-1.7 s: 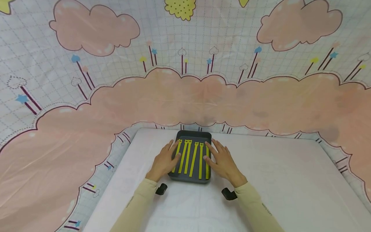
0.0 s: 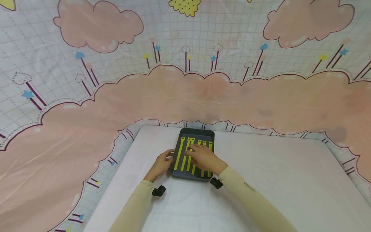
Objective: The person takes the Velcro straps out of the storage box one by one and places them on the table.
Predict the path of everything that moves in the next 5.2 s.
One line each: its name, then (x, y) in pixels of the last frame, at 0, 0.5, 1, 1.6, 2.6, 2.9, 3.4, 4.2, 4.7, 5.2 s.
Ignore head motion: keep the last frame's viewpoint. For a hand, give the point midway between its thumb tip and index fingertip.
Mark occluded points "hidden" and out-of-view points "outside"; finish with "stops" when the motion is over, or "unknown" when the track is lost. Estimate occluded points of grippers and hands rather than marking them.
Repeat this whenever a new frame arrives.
right hand: (183, 158) (181, 157) (176, 156) (176, 156) stops

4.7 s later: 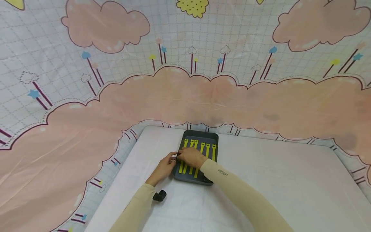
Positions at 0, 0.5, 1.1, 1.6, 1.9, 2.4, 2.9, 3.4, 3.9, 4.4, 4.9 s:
yellow Velcro strap: (183, 156) (184, 156) (184, 157) (184, 157) (185, 157) (185, 156) (186, 156) (186, 152) (202, 157) stops
right hand: (177, 159) (177, 160) (177, 160) (178, 160) (178, 160) (178, 159) (180, 156) (180, 151) (181, 151) (187, 152) (192, 155)

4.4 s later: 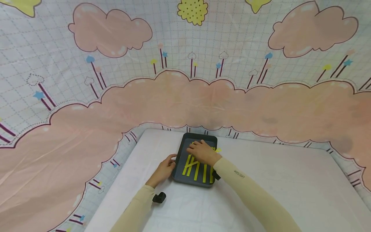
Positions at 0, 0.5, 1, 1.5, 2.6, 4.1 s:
yellow Velcro strap: (202, 159) (202, 159) (202, 159) (202, 158) (204, 149) (221, 153)
right hand: (187, 154) (191, 158) (195, 159) (195, 159) (198, 152) (215, 149)

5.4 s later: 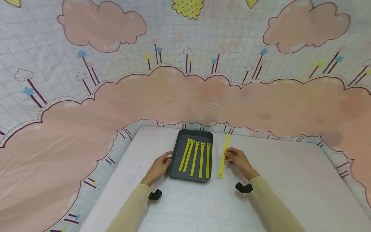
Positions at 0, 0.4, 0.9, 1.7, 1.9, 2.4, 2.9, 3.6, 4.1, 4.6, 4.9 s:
right hand: (221, 152) (220, 153) (217, 153) (217, 154) (217, 153) (217, 149) (216, 145) (208, 147) (198, 152) (189, 155) (186, 154)

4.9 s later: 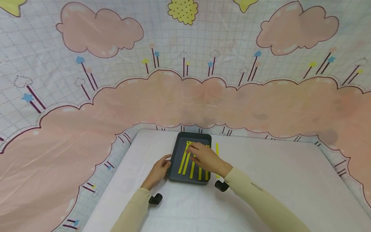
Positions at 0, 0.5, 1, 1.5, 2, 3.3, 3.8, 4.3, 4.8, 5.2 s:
right hand: (185, 156) (181, 158) (180, 157) (176, 157) (175, 157) (175, 159) (175, 160) (176, 158) (177, 154) (178, 153)

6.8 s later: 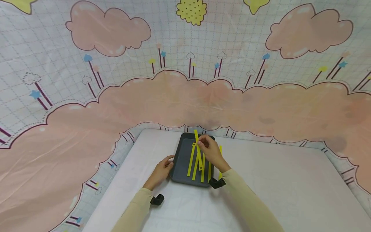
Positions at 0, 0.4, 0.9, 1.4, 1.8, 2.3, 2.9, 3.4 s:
yellow Velcro strap: (199, 150) (204, 151) (213, 154) (219, 157) (226, 159) (230, 161) stops
right hand: (194, 142) (200, 142) (210, 146) (216, 148) (223, 151) (227, 154) stops

